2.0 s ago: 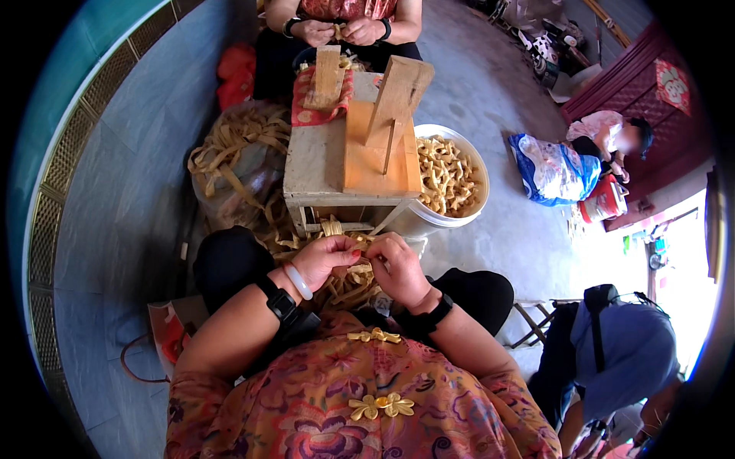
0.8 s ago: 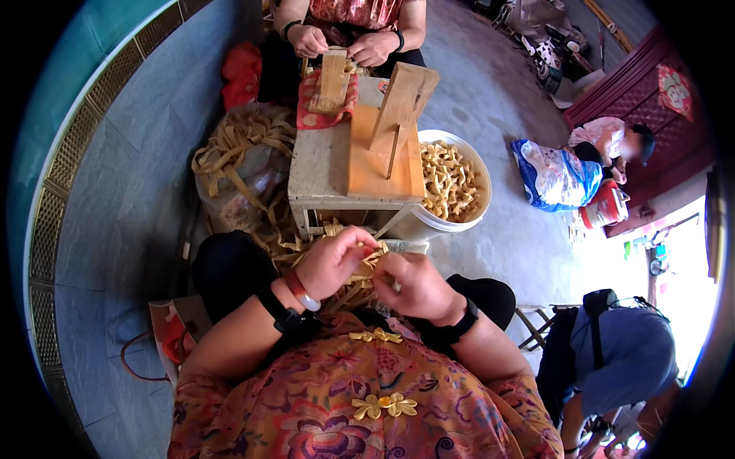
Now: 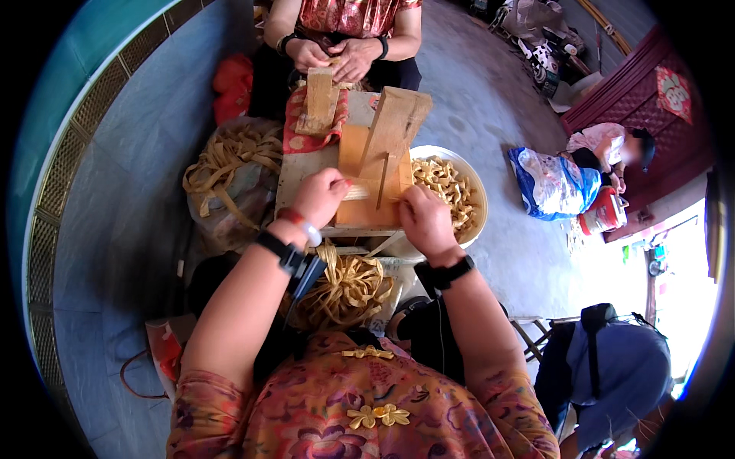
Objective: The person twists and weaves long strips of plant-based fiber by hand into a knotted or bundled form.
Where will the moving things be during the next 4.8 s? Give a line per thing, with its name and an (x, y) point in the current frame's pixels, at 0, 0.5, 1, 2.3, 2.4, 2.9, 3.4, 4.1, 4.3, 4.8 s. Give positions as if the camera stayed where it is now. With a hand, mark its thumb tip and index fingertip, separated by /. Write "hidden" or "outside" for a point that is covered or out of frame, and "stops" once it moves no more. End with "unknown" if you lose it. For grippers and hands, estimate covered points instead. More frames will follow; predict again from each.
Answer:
long tan fiber strip: (365, 189) (375, 275) (366, 298) (360, 311) (364, 297) (367, 289) (368, 301) (359, 285) (362, 287) (350, 295)
left hand: (353, 184)/(346, 187) (364, 265)/(375, 269) (372, 309)/(371, 302) (360, 310)/(361, 307) (360, 304)/(358, 305) (353, 294)/(372, 283) (367, 310)/(374, 293) (356, 293)/(361, 284) (355, 292)/(361, 283) (336, 269)/(343, 268)
right hand: (406, 203)/(406, 196) (391, 274)/(393, 266) (372, 323)/(376, 312) (373, 318)/(366, 310) (388, 301)/(380, 296) (363, 319)/(361, 312) (378, 288)/(377, 289) (373, 296)/(372, 287) (364, 301)/(367, 290) (366, 317)/(371, 316)

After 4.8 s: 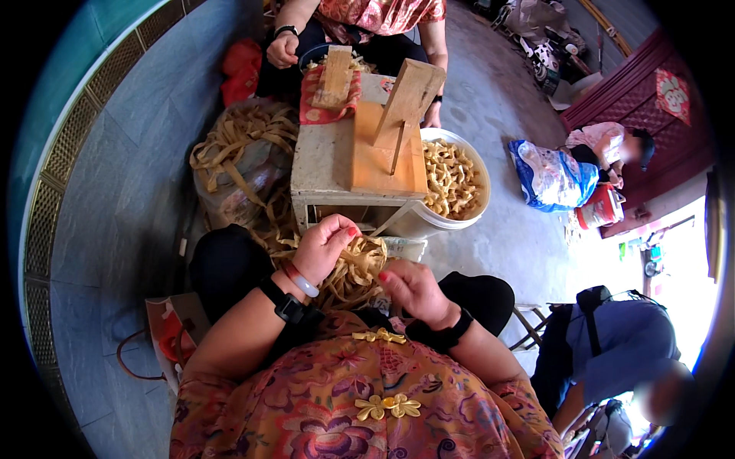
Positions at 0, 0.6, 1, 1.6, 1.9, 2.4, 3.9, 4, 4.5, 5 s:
long tan fiber strip: (364, 258) (379, 235) (390, 155) (388, 246) (383, 256) (373, 261) (364, 256) (363, 260) (367, 257) (353, 266)
left hand: (351, 232)/(357, 232) (361, 223)/(359, 232) (374, 147)/(368, 155) (381, 246)/(385, 250) (373, 266)/(369, 267) (368, 257)/(378, 245) (359, 261)/(360, 255) (360, 265)/(362, 258) (364, 265)/(369, 255) (344, 236)/(350, 240)
right hand: (380, 280)/(385, 280) (411, 246)/(412, 240) (414, 165)/(415, 159) (397, 255)/(394, 241) (404, 259)/(402, 252) (375, 283)/(372, 275) (377, 265)/(374, 258) (374, 267)/(370, 260) (378, 262)/(371, 267) (370, 285)/(377, 287)

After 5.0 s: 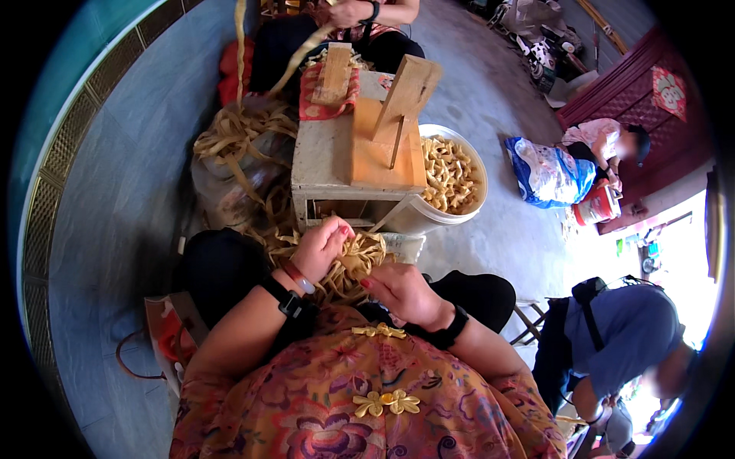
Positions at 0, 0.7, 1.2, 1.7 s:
long tan fiber strip: (354, 260) (369, 248) (395, 159) (383, 227)
left hand: (344, 231)/(351, 235) (360, 220)/(361, 217) (376, 156)/(370, 163) (375, 230)/(372, 226)
right hand: (371, 279)/(378, 281) (400, 264)/(403, 257) (415, 168)/(417, 164) (413, 223)/(415, 200)

